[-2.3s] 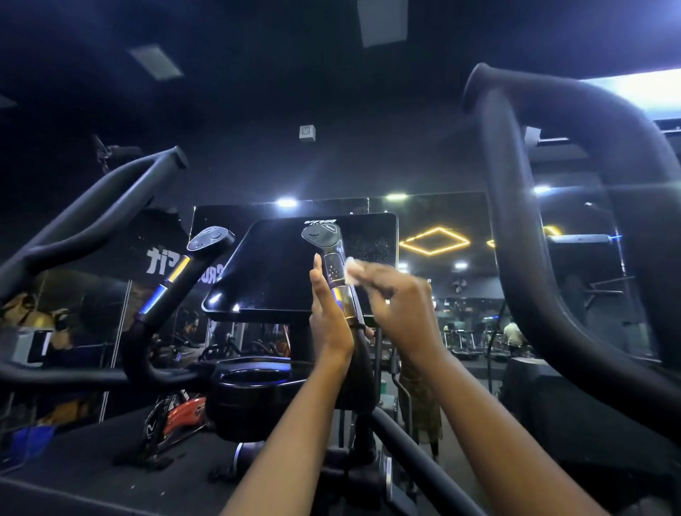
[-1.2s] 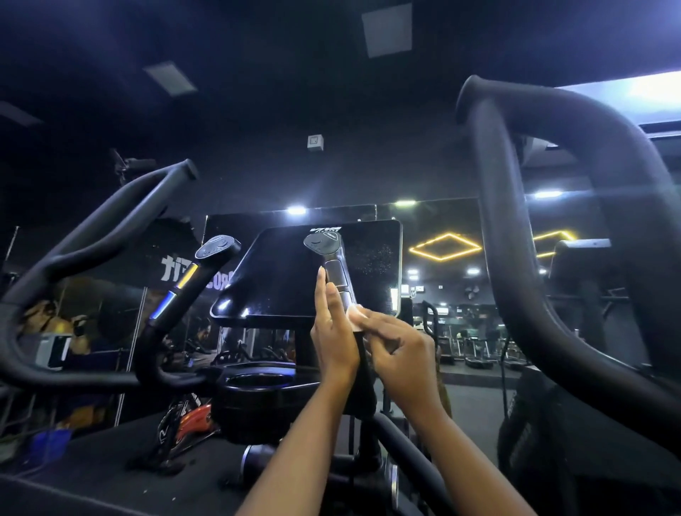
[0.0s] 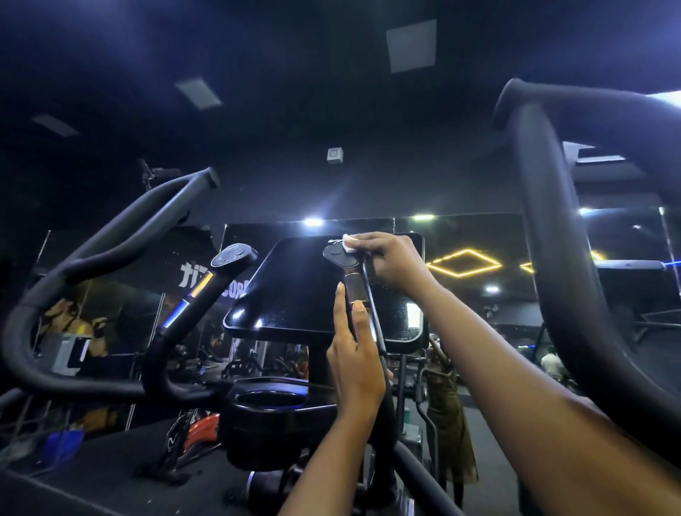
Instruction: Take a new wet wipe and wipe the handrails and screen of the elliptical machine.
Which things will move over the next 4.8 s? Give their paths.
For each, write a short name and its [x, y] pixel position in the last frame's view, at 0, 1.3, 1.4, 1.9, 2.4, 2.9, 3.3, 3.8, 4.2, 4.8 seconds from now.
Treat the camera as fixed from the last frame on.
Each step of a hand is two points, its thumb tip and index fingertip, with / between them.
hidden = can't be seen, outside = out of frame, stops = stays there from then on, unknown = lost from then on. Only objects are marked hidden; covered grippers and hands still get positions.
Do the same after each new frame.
white wet wipe: [349, 243] [389, 345] [401, 363] outside hidden hidden hidden hidden hidden hidden
left hand: [358, 304]/[344, 278] [358, 316]/[337, 291] [355, 331]/[331, 305] outside unknown
right hand: [360, 254]/[347, 242] [404, 363]/[393, 337] [411, 376]/[401, 349] outside unknown

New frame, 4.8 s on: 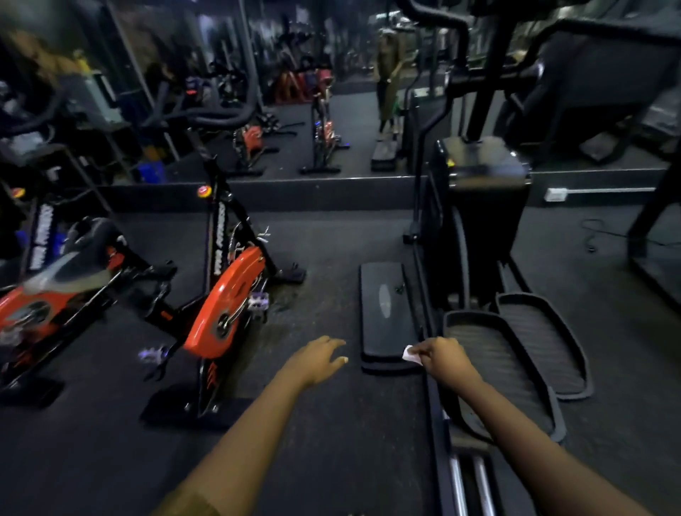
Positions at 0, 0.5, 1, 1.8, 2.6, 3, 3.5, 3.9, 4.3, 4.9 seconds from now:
white wet wipe: [411, 354] [397, 206] [412, 61] outside outside outside outside outside outside outside
left hand: [344, 360]/[341, 342] [359, 211]/[363, 203] [374, 91]/[380, 80] outside outside stops
right hand: [414, 354]/[408, 351] [401, 202]/[397, 200] [419, 68]/[414, 61] outside outside outside outside outside outside outside

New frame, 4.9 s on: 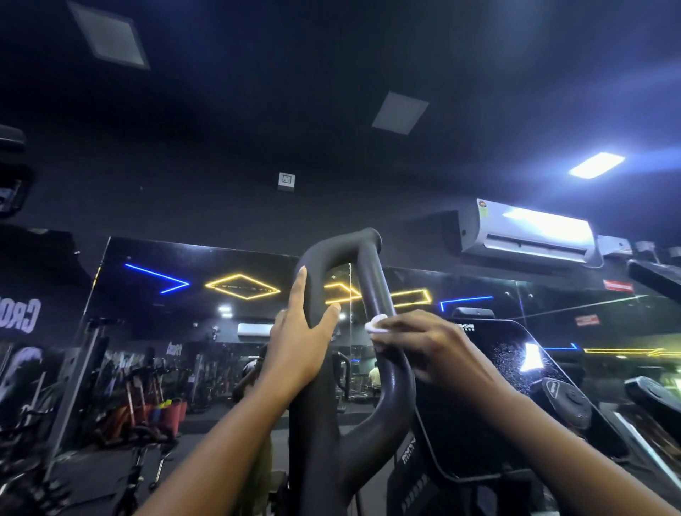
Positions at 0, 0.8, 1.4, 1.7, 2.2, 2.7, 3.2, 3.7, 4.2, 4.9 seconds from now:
white wet wipe: [376, 325] [345, 232] [304, 255] [345, 243] [317, 306] [299, 265] [322, 381] [321, 355] [393, 337] [409, 394]
left hand: [336, 300]/[301, 259] [333, 297]/[300, 257] [330, 303]/[280, 263] [325, 308]/[292, 273] [308, 333]/[292, 294] [300, 344]/[289, 304] [297, 373]/[289, 327] [300, 367]/[292, 329] [326, 404]/[294, 346] [313, 433]/[292, 373]
right hand: [386, 350]/[370, 328] [362, 241]/[346, 233] [338, 267]/[310, 253] [357, 253]/[340, 244] [335, 331]/[316, 308] [321, 276]/[305, 275] [364, 398]/[326, 374] [346, 383]/[324, 354] [417, 375]/[398, 342] [433, 436]/[414, 391]

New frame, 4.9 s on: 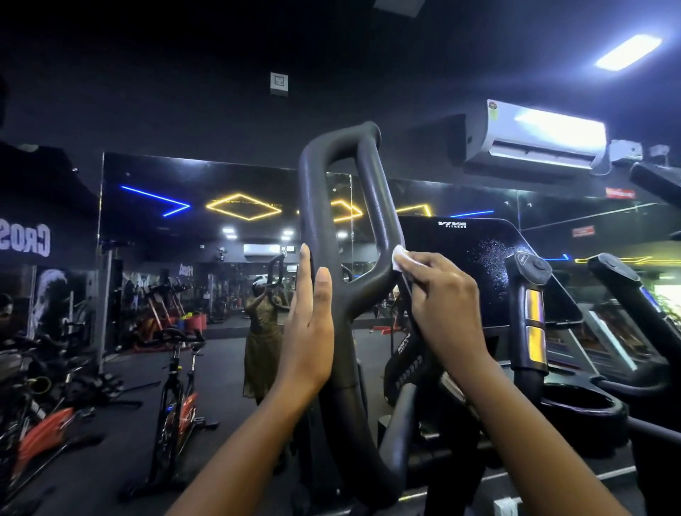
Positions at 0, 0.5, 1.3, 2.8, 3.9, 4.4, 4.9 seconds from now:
white wet wipe: [399, 257] [342, 335] [391, 283] [387, 280] [521, 358] [568, 302] [527, 331]
left hand: [323, 271]/[303, 237] [323, 287]/[310, 247] [325, 312]/[313, 257] [345, 299]/[311, 258] [522, 422]/[488, 350] [557, 330]/[512, 296] [540, 338]/[517, 302]
right hand: [417, 287]/[403, 254] [367, 352]/[341, 319] [408, 309]/[394, 277] [400, 307]/[397, 278] [535, 382]/[524, 349] [582, 319]/[571, 296] [551, 354]/[529, 338]

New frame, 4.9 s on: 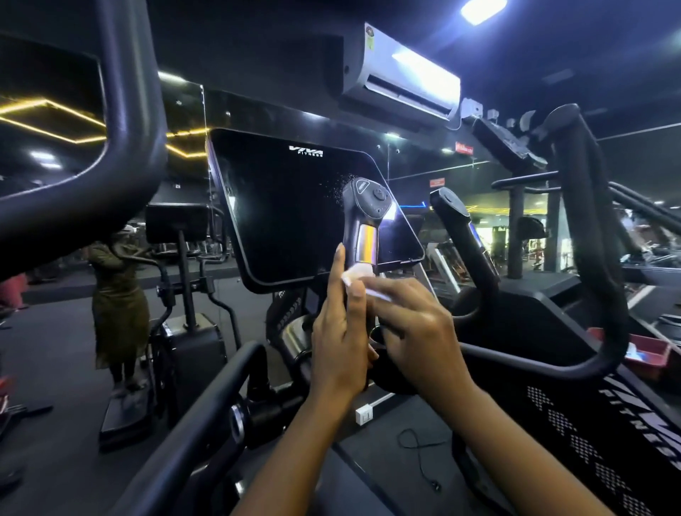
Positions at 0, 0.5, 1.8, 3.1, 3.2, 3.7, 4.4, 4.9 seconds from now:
white wet wipe: [356, 276] [380, 244] [382, 187] [386, 187] [392, 203] [396, 213] [386, 190] [343, 125]
left hand: [363, 285]/[346, 239] [372, 294]/[348, 241] [390, 214]/[356, 170] [374, 212]/[352, 176] [374, 212]/[352, 176] [372, 203]/[352, 179] [362, 202]/[328, 166] [256, 179]/[228, 156]
right hand: [378, 301]/[358, 283] [393, 264]/[386, 235] [401, 210]/[379, 187] [403, 209]/[390, 180] [396, 231]/[392, 200] [398, 239]/[397, 209] [399, 215]/[387, 183] [358, 137]/[345, 121]

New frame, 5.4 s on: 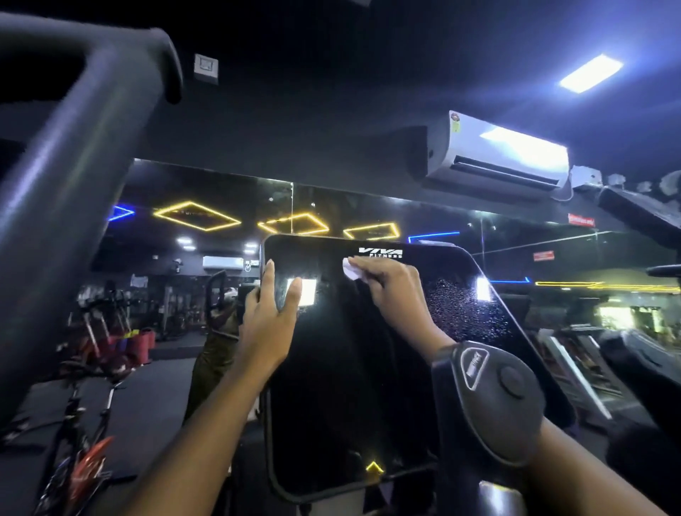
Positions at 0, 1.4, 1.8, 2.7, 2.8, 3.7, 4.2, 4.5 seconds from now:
white wet wipe: [350, 268] [356, 248] [341, 288] [369, 327] [387, 282] [402, 255] [386, 255] [405, 246]
left hand: [295, 279]/[270, 256] [301, 280]/[268, 256] [334, 310]/[315, 261] [344, 313]/[315, 264] [358, 298]/[325, 254] [378, 301]/[359, 254] stops
right hand: [357, 270]/[350, 258] [372, 261]/[354, 246] [361, 307]/[340, 291] [378, 343]/[364, 334] [401, 294]/[387, 277] [416, 266]/[401, 251] [397, 265]/[383, 250] [421, 263]/[403, 244]

